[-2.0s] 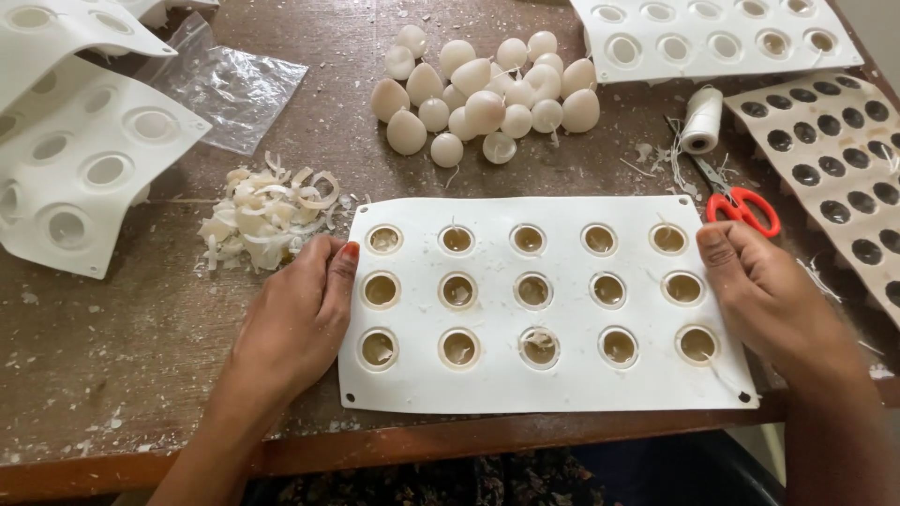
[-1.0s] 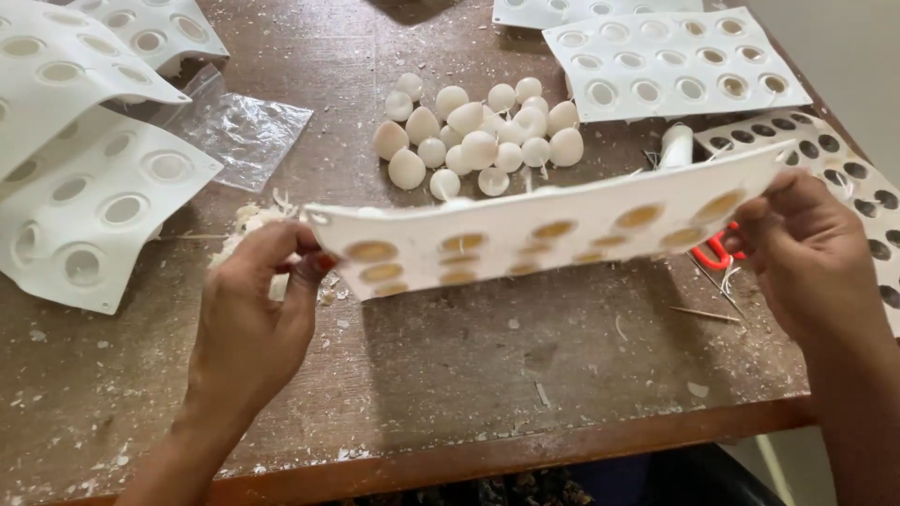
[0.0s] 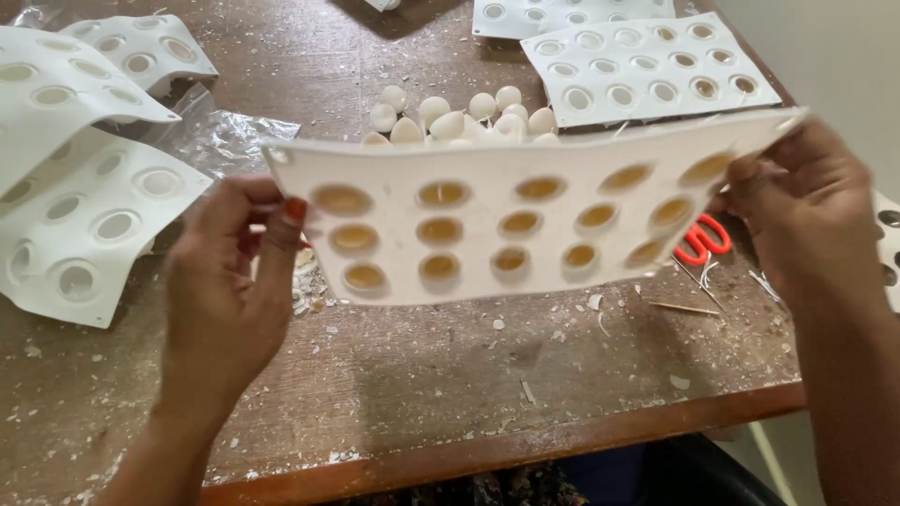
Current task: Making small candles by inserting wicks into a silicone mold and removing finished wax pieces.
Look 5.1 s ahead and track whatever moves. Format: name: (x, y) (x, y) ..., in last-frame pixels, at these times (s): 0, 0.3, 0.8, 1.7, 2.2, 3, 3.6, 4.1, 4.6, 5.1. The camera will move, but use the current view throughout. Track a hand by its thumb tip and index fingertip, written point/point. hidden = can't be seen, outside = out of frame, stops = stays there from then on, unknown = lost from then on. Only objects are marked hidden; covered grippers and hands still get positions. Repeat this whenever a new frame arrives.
white silicone mold with fifteen wax-filled cavities: (520, 224) (518, 225) (518, 252) (521, 217) (524, 295) stops
left hand: (294, 209)/(298, 212) (304, 214)/(309, 212) (329, 241)/(331, 238) (302, 212)/(299, 212) (345, 278)/(343, 277) (367, 259)/(359, 255) (364, 268)/(337, 243) (418, 318)/(403, 308) (425, 316)/(404, 308) (425, 309)/(410, 298)
right hand: (734, 160)/(734, 160) (732, 159)/(731, 159) (728, 181)/(721, 174) (768, 152)/(763, 149) (665, 218)/(669, 220) (521, 358)/(488, 330) (524, 363)/(480, 324) (484, 353)/(463, 307) (453, 336)/(477, 301) (479, 321)/(475, 299)

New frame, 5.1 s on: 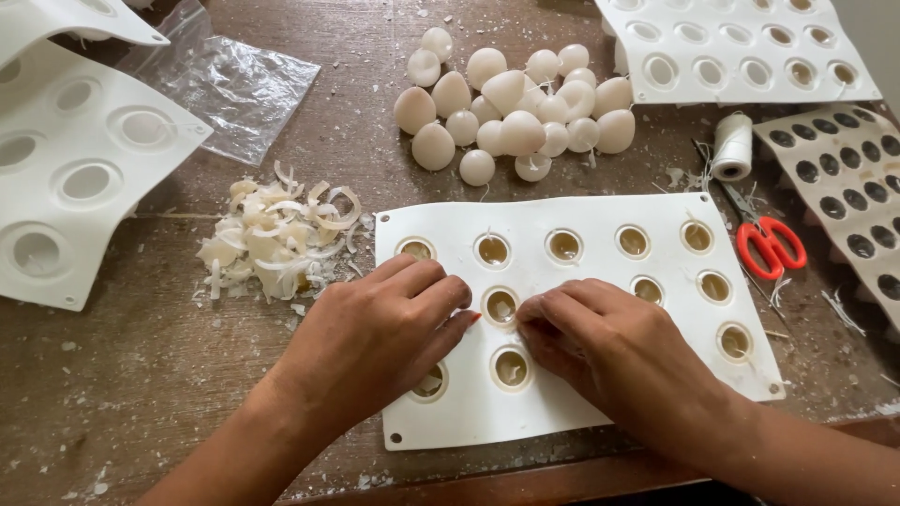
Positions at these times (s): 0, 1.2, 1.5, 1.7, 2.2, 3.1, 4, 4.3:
wooden toothpick: (775, 335) (818, 291) (593, 255) (482, 242) (391, 241) (400, 277) (378, 254) (377, 255)
left hand: (470, 323)/(450, 308) (360, 242)/(367, 214) (382, 250)/(379, 214) (374, 245)/(374, 214) (367, 252)/(376, 214) (364, 258)/(363, 204) stops
right hand: (531, 341)/(528, 315) (811, 329)/(820, 316) (622, 266)/(607, 245) (505, 253)/(497, 236) (425, 251)/(409, 235) (435, 289)/(421, 262) (410, 259)/(400, 240) (403, 268)/(391, 240)

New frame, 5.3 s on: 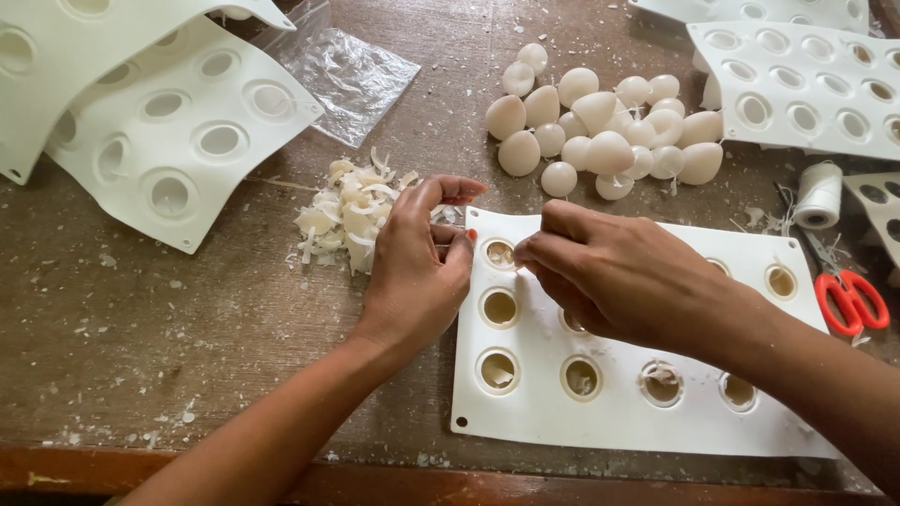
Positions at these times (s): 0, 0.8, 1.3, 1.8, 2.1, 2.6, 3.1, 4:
wooden toothpick: (513, 263) (523, 248) (525, 264) (526, 262) (526, 262) (540, 240) (533, 263) (521, 254)
left hand: (471, 240)/(476, 194) (475, 237)/(487, 219) (474, 238)/(490, 223) (476, 237)/(487, 221) (475, 241)/(484, 217) (476, 241)/(484, 214) (495, 248)/(497, 232) (494, 248)/(500, 236)
right hand: (532, 276)/(530, 256) (560, 291)/(539, 250) (558, 286)/(545, 257) (551, 291)/(547, 261) (547, 298)/(544, 264) (560, 267)/(557, 237) (561, 286)/(552, 259) (552, 284)/(535, 255)

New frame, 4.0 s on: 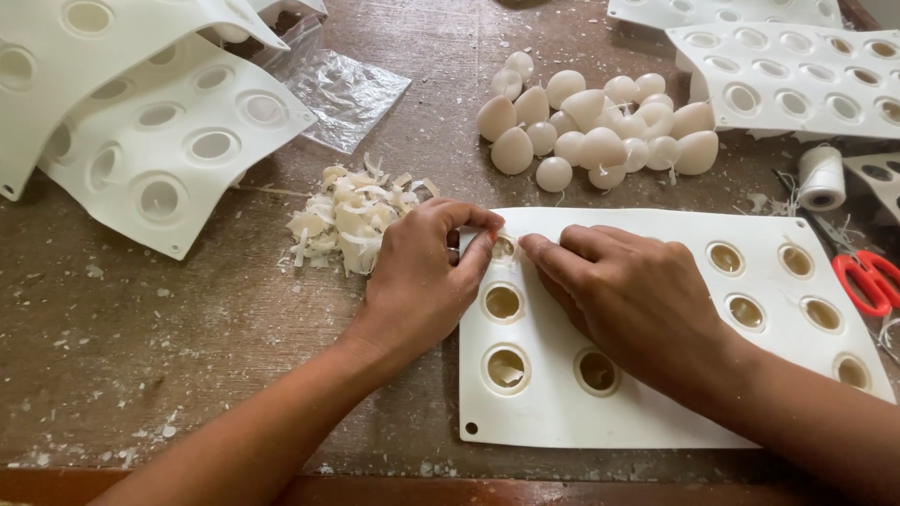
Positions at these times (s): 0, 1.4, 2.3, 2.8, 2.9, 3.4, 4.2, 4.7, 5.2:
wooden toothpick: (517, 245) (528, 228) (506, 267) (505, 264) (505, 263) (516, 255) (500, 257) (501, 266) (491, 263)
left hand: (489, 238)/(495, 227) (414, 246)/(425, 222) (464, 264)/(475, 233) (480, 277)/(479, 233) (491, 277)/(492, 224) (403, 239)/(413, 207) (497, 281)/(488, 259) (418, 235)/(420, 196) (464, 241)/(474, 220)
right hand: (552, 273)/(532, 244) (555, 234)/(539, 221) (528, 274)/(510, 255) (526, 273)/(512, 251) (523, 271)/(512, 252) (540, 263)/(528, 249) (517, 276)/(500, 257) (525, 281)/(512, 266) (529, 294)/(502, 263)

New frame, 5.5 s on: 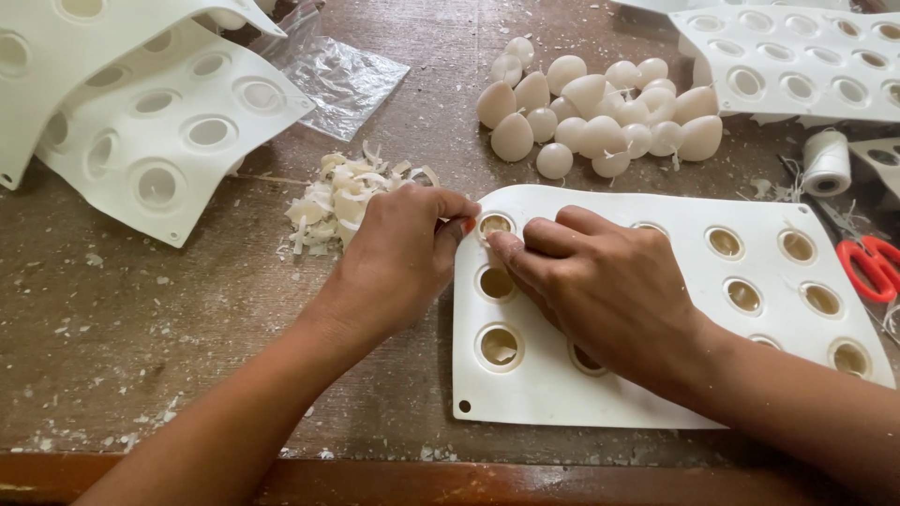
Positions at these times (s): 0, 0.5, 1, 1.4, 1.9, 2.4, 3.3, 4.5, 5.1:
wooden toothpick: (487, 240) (485, 220) (532, 259) (514, 259) (519, 262) (523, 293) (492, 290) (489, 258) (509, 286)
left hand: (466, 222)/(478, 213) (464, 231)/(489, 208) (362, 195)/(380, 168) (472, 235)/(455, 262) (485, 245)/(456, 212) (475, 245)/(453, 212) (472, 240)/(446, 214) (478, 225)/(466, 240) (465, 225)/(449, 224)
right hand: (517, 264)/(495, 239) (510, 244)/(501, 230) (559, 269)/(546, 253) (534, 274)/(523, 256) (534, 278)/(521, 249) (546, 299)/(535, 278) (523, 306)/(496, 277) (517, 276)/(493, 251) (534, 296)/(513, 278)

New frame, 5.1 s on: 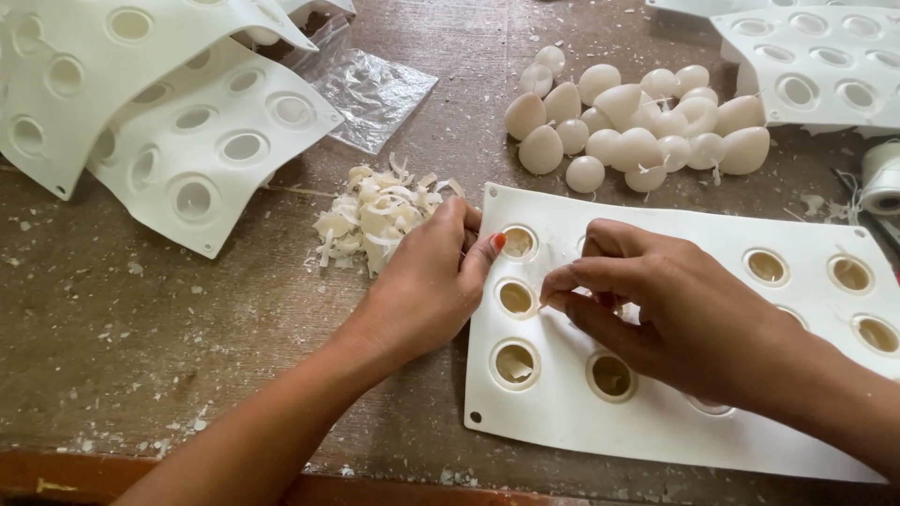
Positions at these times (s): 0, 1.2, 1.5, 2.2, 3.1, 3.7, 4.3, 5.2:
wooden toothpick: (541, 306) (541, 280) (541, 295) (548, 282) (538, 290) (543, 301) (533, 281) (561, 226)
left hand: (497, 243)/(480, 240) (491, 243)/(468, 232) (472, 249)/(460, 221) (467, 252)/(464, 238) (498, 261)/(480, 268) (497, 263)/(476, 276) (493, 259)/(472, 274) (532, 269)/(532, 236)
right hand: (567, 317)/(545, 298) (570, 306)/(559, 270) (565, 318)/(558, 285) (577, 305)/(568, 272) (571, 317)/(548, 279) (566, 323)/(553, 287) (577, 317)/(548, 275) (584, 245)/(575, 229)

